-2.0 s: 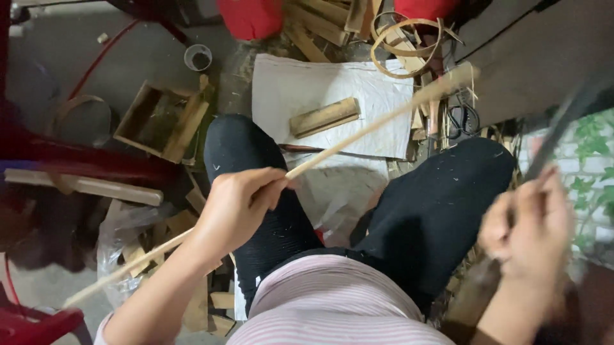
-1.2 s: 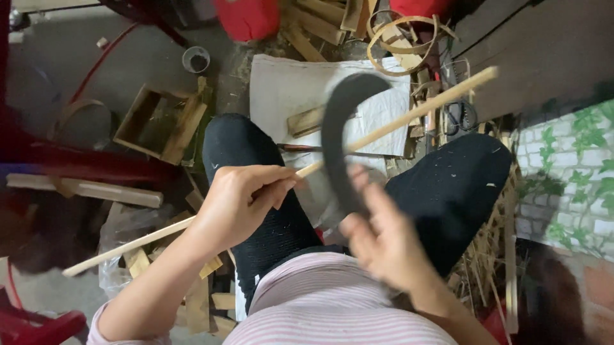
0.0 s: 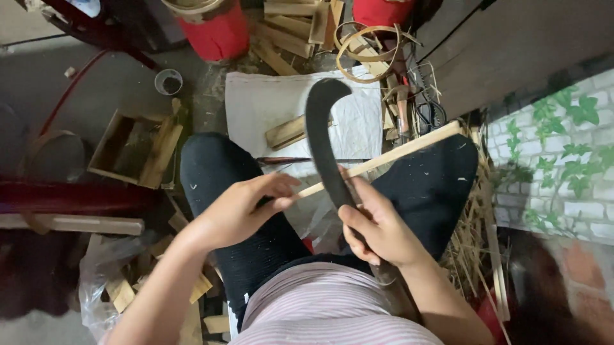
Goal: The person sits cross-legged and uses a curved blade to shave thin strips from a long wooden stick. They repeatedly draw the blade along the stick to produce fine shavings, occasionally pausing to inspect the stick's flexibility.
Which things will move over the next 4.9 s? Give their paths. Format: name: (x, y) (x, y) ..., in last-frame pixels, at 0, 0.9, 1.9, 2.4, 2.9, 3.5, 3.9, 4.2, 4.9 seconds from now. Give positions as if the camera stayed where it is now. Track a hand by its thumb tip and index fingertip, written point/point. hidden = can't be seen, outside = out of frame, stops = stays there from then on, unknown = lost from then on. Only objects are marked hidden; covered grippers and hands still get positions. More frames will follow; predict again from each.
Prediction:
long thin wooden stick: (302, 194) (226, 212) (222, 219) (199, 210) (193, 204) (199, 224) (195, 231) (200, 232) (196, 221)
curved knife with wooden handle: (342, 196) (463, 202) (362, 210) (350, 205) (341, 208) (342, 205) (344, 210) (365, 197) (365, 198)
left hand: (294, 198)/(298, 193) (268, 191)/(274, 193) (332, 185)/(329, 187) (320, 178)/(325, 184) (320, 188)/(317, 198) (322, 193)/(319, 192) (302, 176)/(309, 180) (322, 184)/(321, 186) (325, 186)/(327, 184)
right hand: (344, 210)/(337, 164) (474, 182)/(456, 137) (361, 231)/(377, 163) (350, 233)/(366, 167) (348, 241)/(354, 181) (343, 228)/(344, 182) (351, 242)/(348, 174) (383, 229)/(359, 173) (383, 235)/(347, 176)

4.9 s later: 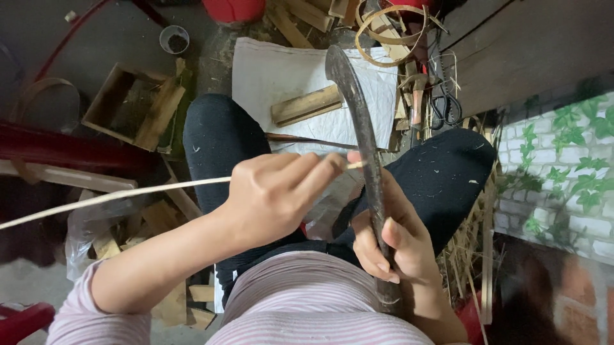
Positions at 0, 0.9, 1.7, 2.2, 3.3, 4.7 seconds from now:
long thin wooden stick: (182, 184) (179, 208) (167, 197) (171, 205) (173, 210) (178, 230)
curved knife with wooden handle: (373, 182) (367, 186) (358, 190) (367, 184) (365, 187) (403, 189)
left hand: (331, 164)/(333, 161) (318, 161)/(317, 172) (321, 166)/(317, 172) (311, 163)/(318, 171) (306, 169)/(320, 174) (289, 174)/(294, 172)
right hand: (389, 225)/(355, 156) (379, 221)/(351, 158) (371, 227)/(347, 164) (385, 215)/(353, 169) (381, 218)/(354, 164) (385, 207)/(391, 150)

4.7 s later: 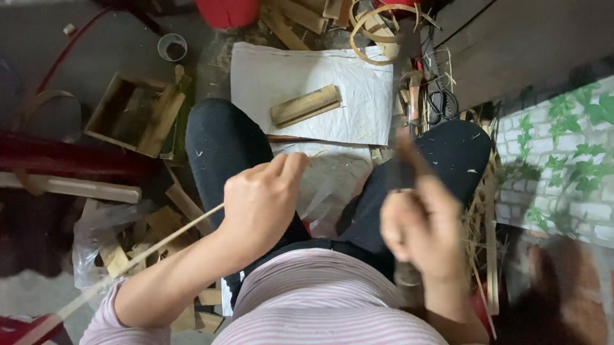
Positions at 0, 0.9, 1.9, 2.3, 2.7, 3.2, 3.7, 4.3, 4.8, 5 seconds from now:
long thin wooden stick: (187, 227) (188, 228) (171, 183) (167, 168) (228, 179) (294, 191) (273, 189) (251, 180) (206, 179) (209, 185)
curved knife with wooden handle: (403, 177) (366, 178) (376, 178) (398, 160) (416, 172) (404, 157) (368, 168) (358, 176) (348, 179) (346, 178)
left hand: (292, 169)/(297, 167) (323, 190)/(325, 195) (267, 184)/(266, 173) (102, 167)/(153, 154) (126, 133)/(147, 125) (283, 197)/(285, 221) (349, 147)/(352, 132) (341, 159)/(343, 160) (316, 162)/(328, 167) (317, 161)/(329, 161)
right hand: (386, 195)/(390, 141) (343, 188)/(362, 130) (351, 190)/(354, 155) (374, 184)/(374, 152) (404, 172)/(397, 143) (409, 167)/(396, 125) (370, 174)/(367, 134) (360, 193)/(369, 138) (349, 199)/(353, 150) (347, 198)/(347, 154)

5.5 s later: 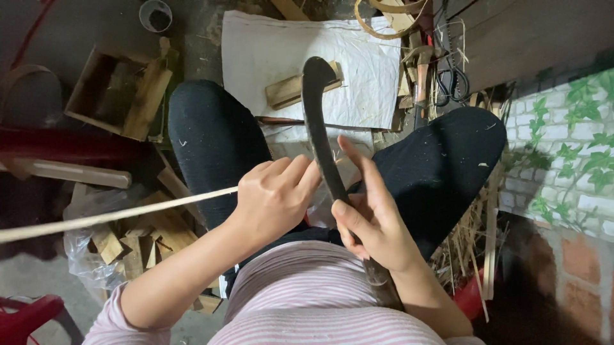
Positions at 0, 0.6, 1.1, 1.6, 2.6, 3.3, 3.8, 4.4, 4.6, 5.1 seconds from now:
long thin wooden stick: (182, 201) (212, 212) (206, 212) (177, 191) (253, 220) (221, 241) (151, 261) (155, 264) (151, 265) (163, 267)
curved knife with wooden handle: (336, 186) (370, 182) (371, 181) (370, 184) (409, 204) (341, 211) (308, 224) (310, 227) (383, 209) (339, 216)
left hand: (298, 163)/(310, 174) (332, 166)/(331, 175) (343, 171)/(336, 171) (344, 174)/(334, 176) (367, 192)/(363, 190) (310, 197)/(324, 191) (264, 201)/(280, 215) (268, 199)/(280, 201) (262, 194)/(280, 195) (302, 185)/(301, 193)
right hand: (335, 203)/(338, 144) (387, 218)/(354, 152) (391, 217)/(357, 150) (391, 230)/(353, 160) (416, 259)/(421, 157) (357, 257)/(357, 166) (324, 272)/(321, 179) (314, 256)/(311, 181) (384, 260)/(362, 169) (352, 244)/(330, 176)

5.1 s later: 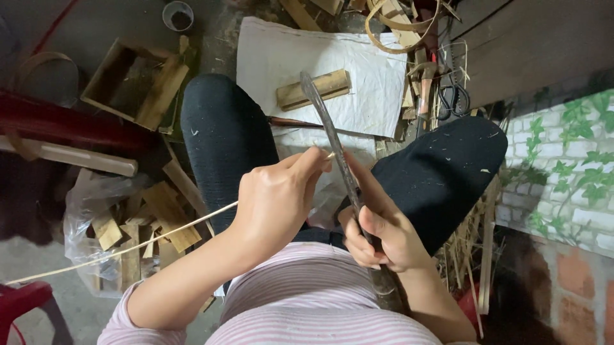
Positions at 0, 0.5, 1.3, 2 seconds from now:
long thin wooden stick: (182, 227) (178, 206) (198, 195) (309, 190)
curved knife with wooden handle: (352, 192) (351, 190) (359, 185) (444, 169)
left hand: (318, 163)/(316, 170) (305, 166)/(319, 156) (328, 153)/(331, 157) (399, 176)/(410, 166)
right hand: (364, 215)/(344, 157) (368, 198)/(338, 156) (364, 202)/(358, 149) (430, 178)/(461, 166)

